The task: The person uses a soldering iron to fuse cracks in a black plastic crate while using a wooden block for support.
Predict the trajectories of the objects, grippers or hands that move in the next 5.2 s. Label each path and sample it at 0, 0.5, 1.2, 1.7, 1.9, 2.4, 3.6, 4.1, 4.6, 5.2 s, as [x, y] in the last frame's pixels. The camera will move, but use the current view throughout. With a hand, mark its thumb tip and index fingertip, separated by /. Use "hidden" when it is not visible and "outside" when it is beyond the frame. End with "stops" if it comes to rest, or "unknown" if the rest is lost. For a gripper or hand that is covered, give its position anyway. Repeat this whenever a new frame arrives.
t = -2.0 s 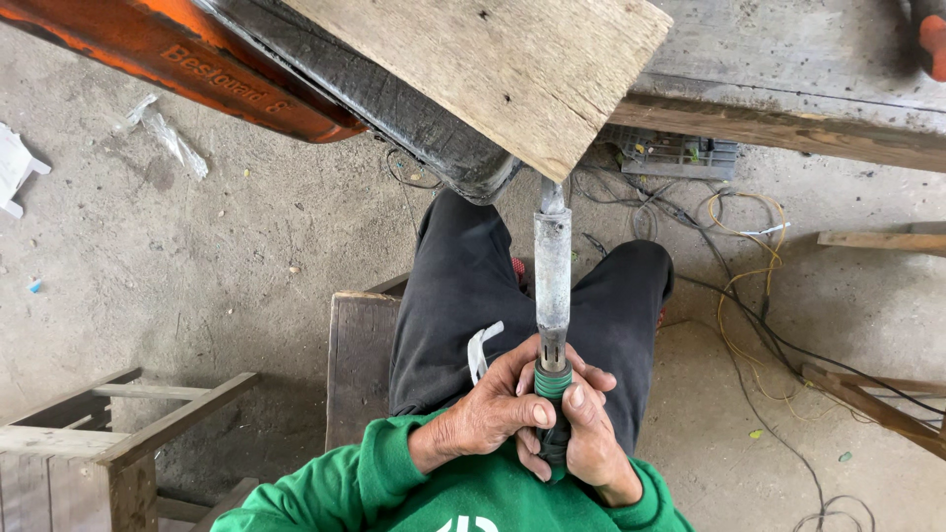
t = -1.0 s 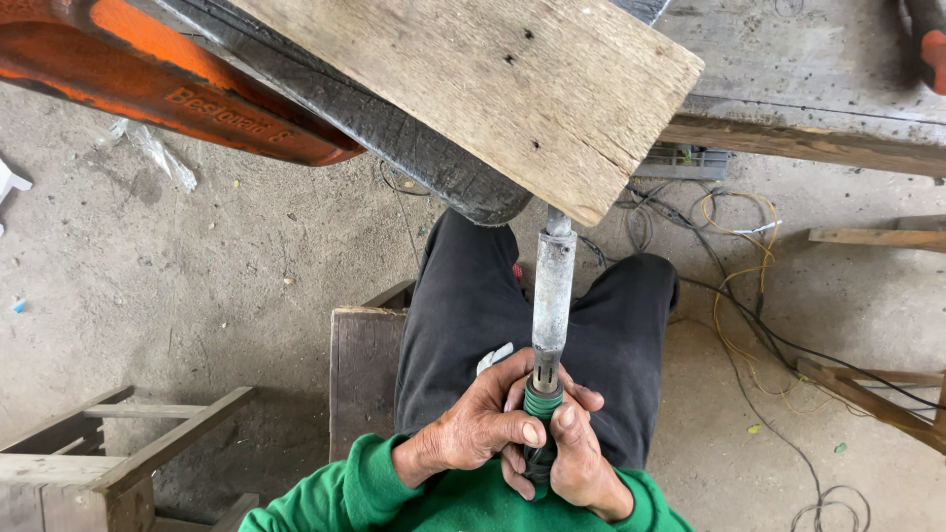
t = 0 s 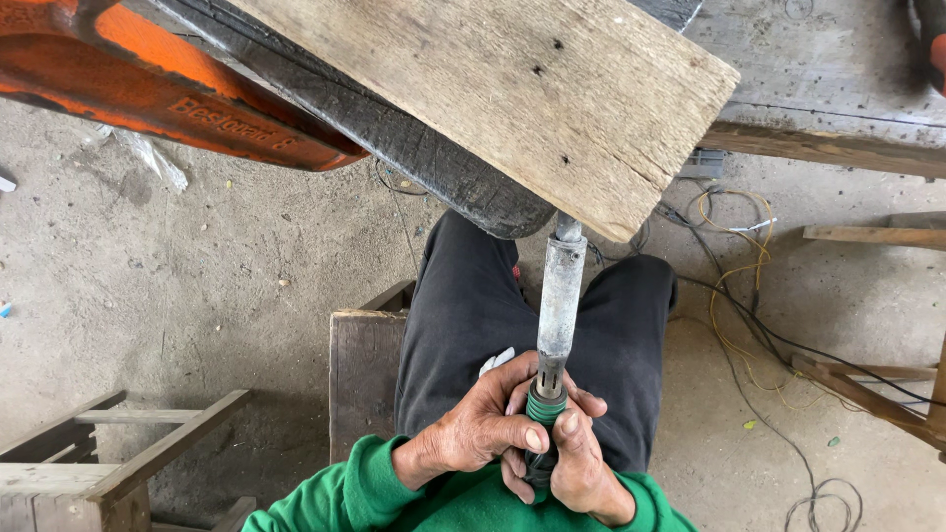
soldering iron with green handle: [554, 343] [557, 338] [584, 303] [604, 299] [625, 275] [630, 268] [675, 304] [676, 306] outside outside
left hand: [545, 434]/[570, 386] [549, 429]/[574, 383] [553, 367]/[576, 336] [566, 358]/[588, 338] [607, 356]/[615, 321] [627, 341]/[617, 331] [658, 383]/[662, 338] [659, 398]/[660, 345] outside outside
right hand: [567, 409]/[520, 407] [569, 408]/[520, 403] [554, 366]/[575, 338] [592, 381]/[572, 344] [638, 360]/[592, 355] [658, 345]/[622, 354] [598, 363]/[655, 351] [608, 374]/[663, 356] outside outside

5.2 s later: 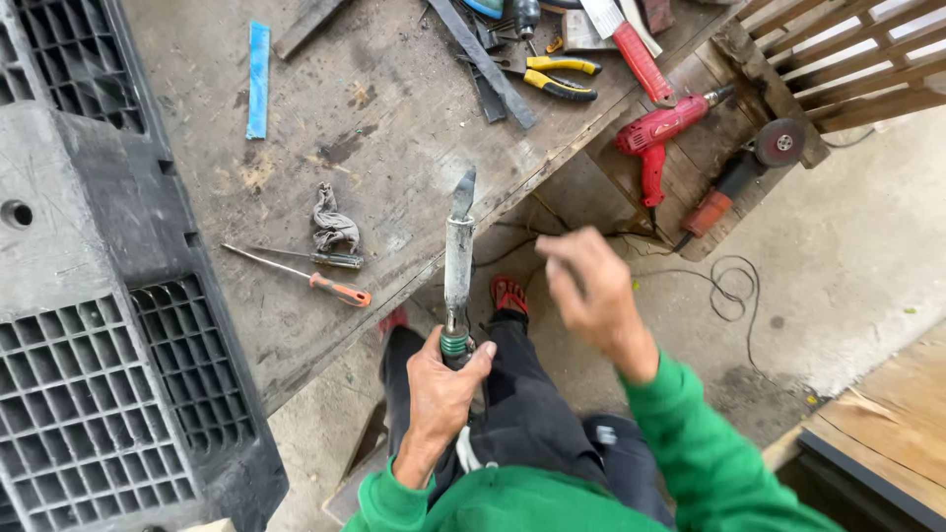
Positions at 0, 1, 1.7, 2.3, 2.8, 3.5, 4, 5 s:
soldering iron with green handle: [457, 288] [444, 404] [547, 381] [542, 407] [534, 407] [533, 402] [533, 403] [554, 394]
yellow-handled long-nose pliers: [540, 71] [479, 222] [577, 213] [554, 261] [547, 279] [537, 291] [534, 299] [553, 278]
left hand: [490, 345]/[472, 352] [474, 441]/[454, 450] [572, 416]/[569, 439] [573, 446]/[562, 465] [563, 444]/[555, 462] [563, 438]/[556, 456] [563, 438]/[555, 455] [581, 432]/[578, 450]
right hand: [556, 266]/[548, 247] [511, 224]/[503, 225] [602, 205]/[582, 202] [581, 252]/[570, 248] [570, 275]/[564, 262] [557, 287]/[555, 275] [552, 298]/[553, 290] [566, 283]/[570, 268]

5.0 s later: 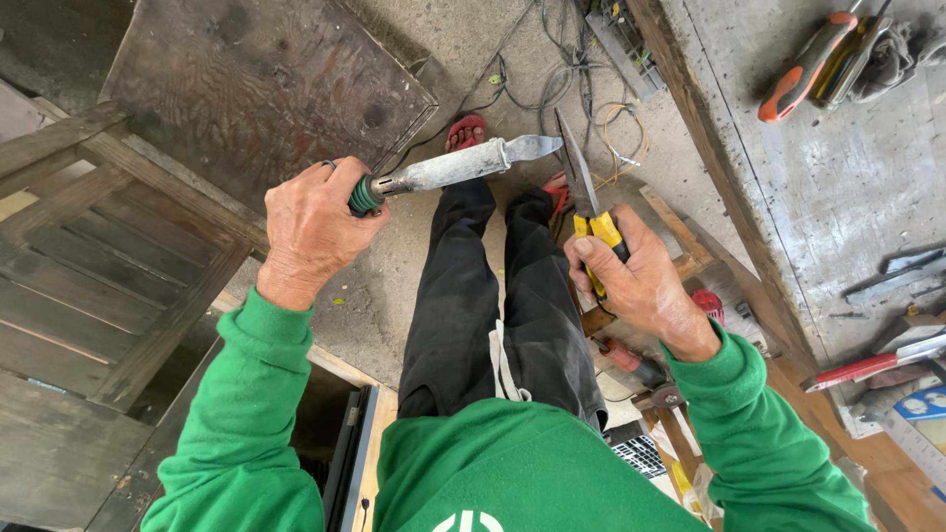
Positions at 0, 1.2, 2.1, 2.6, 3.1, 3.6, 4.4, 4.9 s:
soldering iron with green handle: [433, 173] [452, 166] [582, 129] [742, 85] [832, 43] [637, 71] [437, 63] [441, 58]
yellow-handled long-nose pliers: [594, 225] [611, 200] [843, 188] [843, 188] hidden hidden hidden hidden
left hand: [380, 194]/[360, 187] [427, 212]/[403, 200] [597, 226]/[569, 228] [740, 216]/[689, 182] [822, 172]/[837, 49] outside outside outside
right hand: [585, 240]/[592, 244] [594, 225]/[598, 207] [896, 219]/[926, 211] [749, 232]/[773, 154] [677, 151]/[666, 119] [577, 121]/[570, 84] [415, 137]/[368, 105] [416, 136]/[357, 111]

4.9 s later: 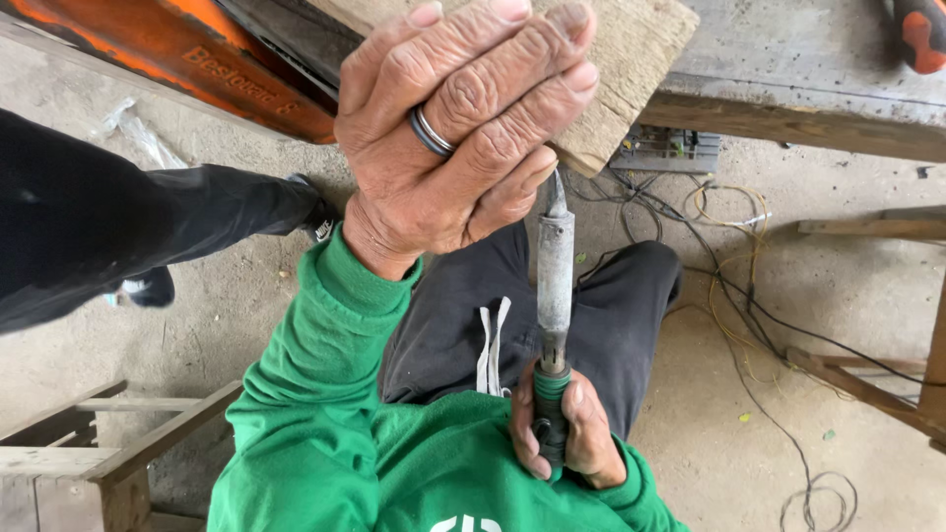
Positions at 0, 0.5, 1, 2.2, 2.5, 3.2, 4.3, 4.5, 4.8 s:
soldering iron with green handle: [553, 318] [531, 323] [517, 324] [514, 324] [531, 326] [526, 330] [511, 332] stops
left hand: [523, 143]/[576, 73] [549, 156]/[558, 74] [465, 122]/[516, 33] [463, 130]/[521, 48] [449, 137]/[507, 40] [431, 133]/[480, 43] [433, 115]/[493, 43] stops
right hand: [581, 386]/[528, 397] [548, 388]/[494, 399] [540, 389]/[486, 402] [529, 387]/[479, 397] [553, 387]/[503, 391] [558, 389]/[507, 407] [541, 390]/[484, 415] stops

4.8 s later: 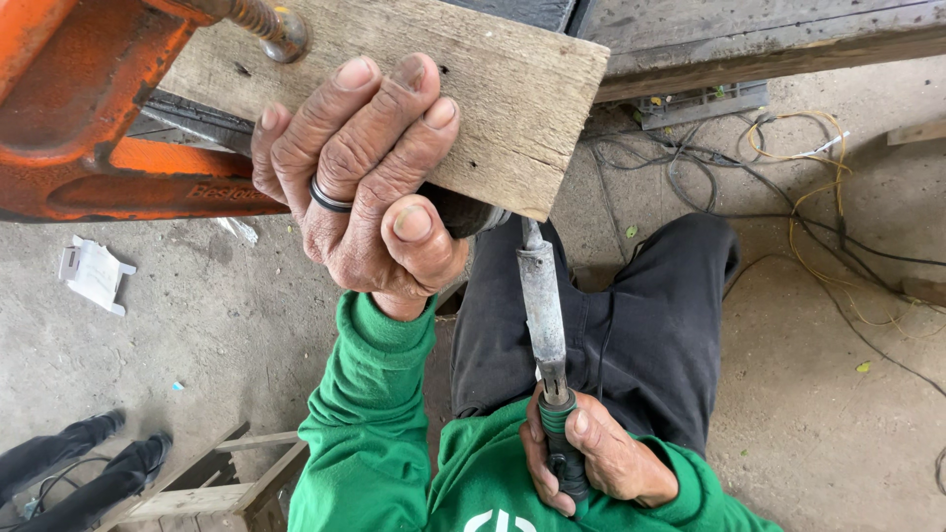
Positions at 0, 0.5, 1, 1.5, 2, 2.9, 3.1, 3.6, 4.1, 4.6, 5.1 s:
soldering iron with green handle: [547, 352] [550, 344] outside outside [725, 208] [719, 245] [716, 265] [695, 263] [673, 272] [739, 204] outside
gray rag: hidden hidden outside outside [670, 90] [498, 280] [389, 271] [406, 283] [497, 275] hidden hidden
black plastic crate with clamped wooden block: [517, 15] [517, 15] [517, 15] [517, 15] [517, 15] [517, 15] [517, 15] [517, 15] [517, 15] [517, 15] outside
left hand: [403, 204]/[451, 110] [416, 189]/[459, 101] [892, 96]/[928, 50] outside [608, 193]/[631, 156] [476, 310]/[473, 283] [439, 231]/[414, 235] [484, 245]/[458, 238] [577, 269]/[575, 256] [758, 23]/outside outside
right hand: [586, 410]/[536, 436] [588, 408]/[541, 431] [826, 284]/[802, 271] [910, 197]/[869, 190] [676, 299]/[656, 287] [660, 331]/[647, 307] [654, 347]/[644, 324] [637, 351]/[631, 331] [628, 361]/[618, 341] [698, 303]/[675, 291] [865, 166]/[856, 167]

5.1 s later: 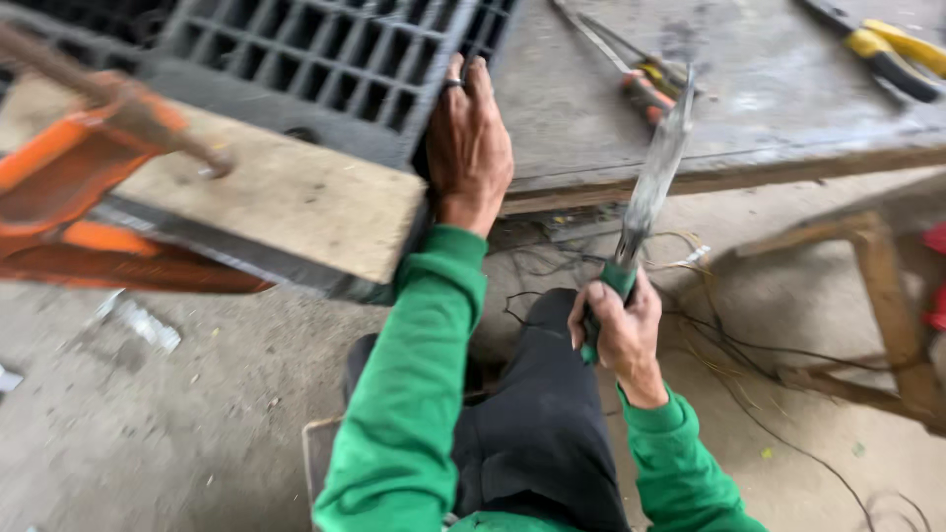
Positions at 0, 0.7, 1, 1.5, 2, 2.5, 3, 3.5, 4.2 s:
soldering iron with green handle: [641, 214] [804, 209] [738, 245] [445, 182] [423, 213] [405, 239] [391, 260] [417, 339] [338, 339]
gray rag: hidden [782, 35] [593, 92] [326, 408] [346, 368] [352, 375] [285, 423] [125, 512] [58, 301]
orange-handled screwdriver: [645, 93] [794, 98] hidden hidden hidden hidden hidden hidden hidden
yellow and black screwdriver: [662, 75] [819, 67] hidden hidden hidden hidden hidden hidden hidden
black plastic crate with clamped wooden block: [296, 59] [249, 149] [249, 149] [249, 149] [180, 130] [183, 70] [289, 167] [278, 193] [278, 193]
left hand: [493, 104]/[484, 69] [774, 57]/[801, 26] [645, 122]/[636, 92] [299, 379]/[292, 366] [272, 342]/[336, 305] [285, 337]/[357, 327] [207, 412]/[259, 377] [152, 515]/[79, 518] [85, 291]/[34, 237]
right hand: [596, 288]/[601, 286] [721, 267]/[724, 262] [667, 317]/[666, 302] [379, 262]/[377, 234] [359, 248]/[367, 206] [344, 258]/[365, 217] [347, 339]/[358, 309] [444, 402]/[451, 351] [396, 368]/[383, 363]

